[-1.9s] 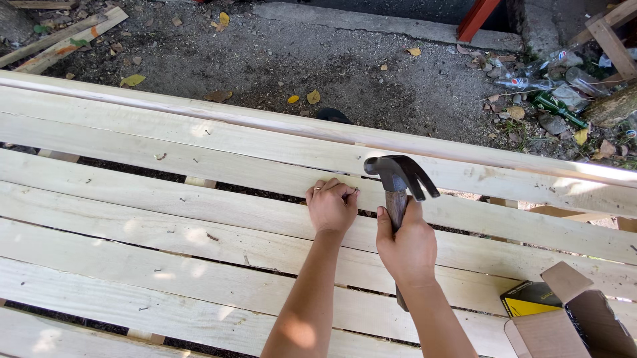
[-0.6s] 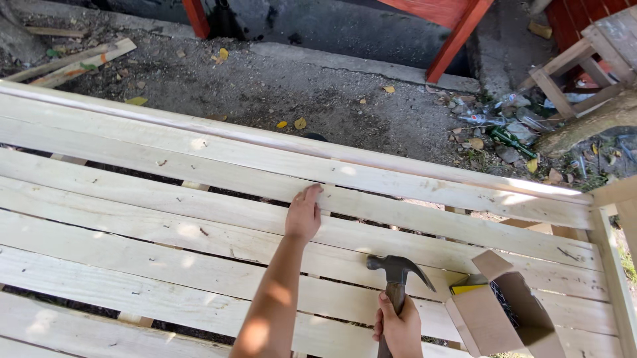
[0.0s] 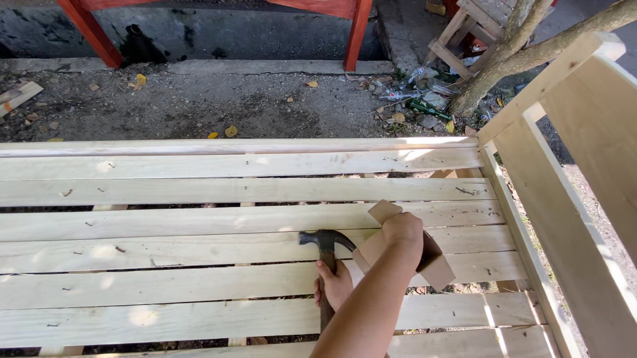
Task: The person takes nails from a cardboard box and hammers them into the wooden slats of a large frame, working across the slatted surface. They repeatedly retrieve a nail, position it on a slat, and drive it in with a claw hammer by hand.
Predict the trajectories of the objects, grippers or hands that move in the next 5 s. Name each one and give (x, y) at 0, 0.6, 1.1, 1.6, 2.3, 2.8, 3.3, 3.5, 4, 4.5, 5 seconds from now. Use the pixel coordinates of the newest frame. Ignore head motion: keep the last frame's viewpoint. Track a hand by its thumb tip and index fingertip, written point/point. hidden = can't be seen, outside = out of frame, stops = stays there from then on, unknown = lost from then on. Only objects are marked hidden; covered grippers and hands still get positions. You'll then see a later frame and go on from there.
claw hammer with wooden handle: (327, 273) (336, 266) (341, 269) (301, 252) (302, 250) (300, 252) (283, 238) (284, 246) (285, 238) (318, 273) (339, 272)
open cardboard box of nails: (413, 254) (413, 254) (413, 254) (413, 254) (413, 254) (413, 254) (413, 254) (413, 254) (413, 254) (413, 254) (402, 238)
small metal nail: hidden hidden (233, 206) (237, 217) (238, 216) (241, 218) (241, 217) (240, 218) (235, 213) stops
left hand: (409, 241)/(412, 231) (370, 209)/(369, 210) (248, 210)/(246, 212) (249, 220)/(249, 223) (253, 220)/(252, 223) (258, 224)/(255, 227) (260, 225)/(257, 227) (259, 225)/(258, 225) (240, 231)/(234, 211) (235, 222)/(237, 204) (392, 259)/(393, 257)
right hand: (325, 260)/(328, 266) (333, 249)/(334, 254) (333, 255)/(336, 265) (286, 249)/(296, 251) (289, 245)/(295, 249) (287, 248)/(293, 250) (267, 239)/(281, 230) (268, 241)/(283, 237) (269, 237)/(282, 237) (305, 270)/(311, 276) (335, 285)/(336, 291)

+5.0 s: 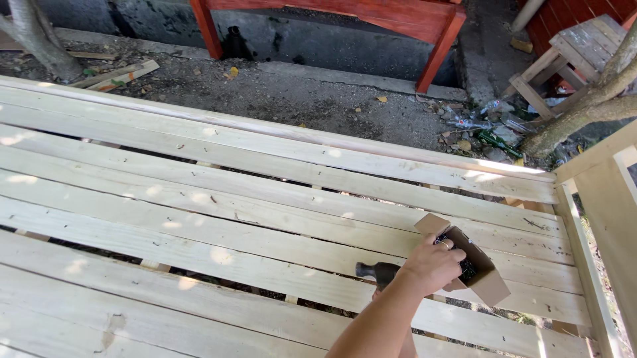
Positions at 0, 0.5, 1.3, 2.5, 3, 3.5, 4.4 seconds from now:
claw hammer with wooden handle: (386, 281) (317, 303) (285, 306) (350, 256) (350, 259) stops
open cardboard box of nails: (461, 262) (270, 237) (184, 284) stops
small metal nail: hidden hidden hidden (295, 248) (293, 217) (296, 222) (299, 221)
left hand: (443, 281)/(446, 279) (288, 242)/(287, 242) (207, 235)/(207, 233) (304, 252)/(301, 240) (301, 214)/(300, 213) (298, 222)/(300, 220) (300, 224)/(302, 220)
right hand: (380, 292)/(379, 299) (304, 302)/(308, 303) (271, 307)/(279, 304) (338, 248)/(356, 244) (339, 249)/(357, 243) (335, 252)/(353, 246) (336, 252)/(353, 247)

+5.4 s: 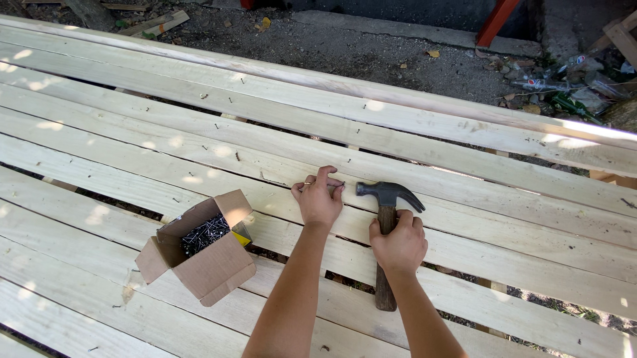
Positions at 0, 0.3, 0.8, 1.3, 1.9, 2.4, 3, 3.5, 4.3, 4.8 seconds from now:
claw hammer with wooden handle: (387, 234) (394, 228) (384, 199) (378, 198) (400, 237) (390, 236) (386, 237) (387, 233) (374, 205) (361, 268)
small metal nail: (340, 185) (341, 182) (339, 178) (339, 177) (327, 163) (333, 172) (336, 178) stops
left hand: (339, 189)/(335, 172) (342, 186)/(333, 170) (343, 184)/(334, 168) (322, 187)/(318, 161) (336, 168)/(331, 165) (340, 169)/(339, 164) (344, 176)/(341, 179) (345, 182)/(342, 183) (316, 179)/(325, 157) (318, 205)/(329, 188)
right hand: (376, 223)/(397, 218) (380, 217)/(393, 222) (363, 188)/(381, 190) (362, 185)/(376, 178) (385, 223)/(392, 228) (377, 222)/(391, 226) (374, 224)/(389, 226) (372, 219)/(388, 220) (357, 193)/(375, 190) (345, 256)/(355, 262)

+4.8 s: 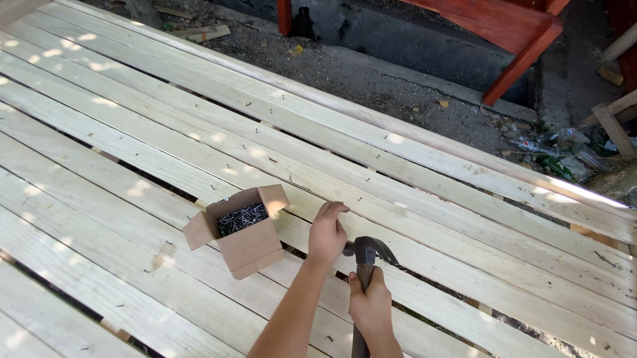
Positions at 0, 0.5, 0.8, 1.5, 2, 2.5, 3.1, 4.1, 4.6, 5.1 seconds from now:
claw hammer with wooden handle: (364, 282) (304, 284) (323, 289) (374, 307) (367, 279) (373, 284) (372, 280) (371, 274) (378, 286) (380, 294)
small metal nail: hidden hidden hidden (318, 259) (336, 270) (353, 280) (355, 276) (327, 250) (315, 227) (340, 224)
left hand: (334, 220)/(346, 207) (247, 197)/(246, 195) (247, 199)/(246, 194) (329, 263)/(332, 259) (353, 285)/(351, 279) (349, 283)/(353, 266) (354, 280)/(360, 259) (332, 247)/(329, 244) (320, 224)/(315, 224) (341, 224)/(340, 225)
right hand: (352, 269)/(360, 277) (288, 280)/(296, 284) (308, 282)/(316, 287) (361, 302)/(369, 308) (358, 281)/(374, 278) (363, 284)/(382, 277) (361, 280)/(379, 277) (363, 276)/(379, 275) (367, 277)/(383, 279) (367, 285)/(382, 288)

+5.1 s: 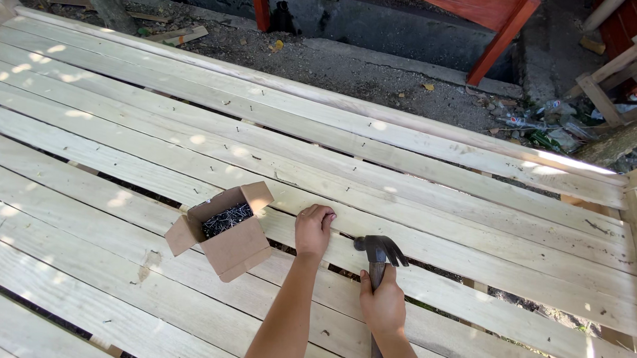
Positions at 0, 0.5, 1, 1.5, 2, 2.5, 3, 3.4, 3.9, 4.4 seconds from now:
claw hammer with wooden handle: (377, 278) (373, 270) (372, 270) (369, 269) (368, 268) (374, 271) (372, 270) (372, 271) (372, 271) (371, 246)
right hand: (364, 271)/(379, 273) (362, 259)/(378, 263) (361, 260)/(375, 264) (358, 260)/(373, 262) (359, 265)/(373, 266) (363, 260)/(379, 262) (362, 259)/(376, 263) (362, 259)/(377, 262) (362, 260)/(376, 264) (358, 235)/(371, 239)

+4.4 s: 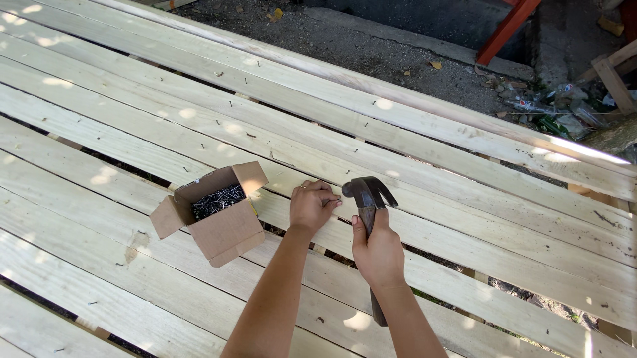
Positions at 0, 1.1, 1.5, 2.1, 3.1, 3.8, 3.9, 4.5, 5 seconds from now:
claw hammer with wooden handle: (369, 231) (367, 231) (315, 237) (339, 265) (367, 272) (364, 269) stops
small metal nail: hidden hidden hidden hidden (301, 219) (320, 220) (320, 220) (324, 224) (328, 226)
left hand: (339, 203)/(336, 200) (298, 210)/(312, 203) (225, 178)/(224, 174) (223, 170)/(220, 169) (303, 221)/(303, 215) (323, 221)/(320, 223) (322, 221)/(320, 223) (321, 222)/(322, 227) (329, 226)/(324, 227)
right hand: (356, 219)/(369, 223) (354, 216)/(369, 220) (301, 219)/(307, 226) (326, 245)/(328, 255) (355, 252)/(370, 255) (352, 258)/(375, 255) (352, 258)/(375, 253) (350, 258)/(367, 260) (350, 257)/(368, 257)

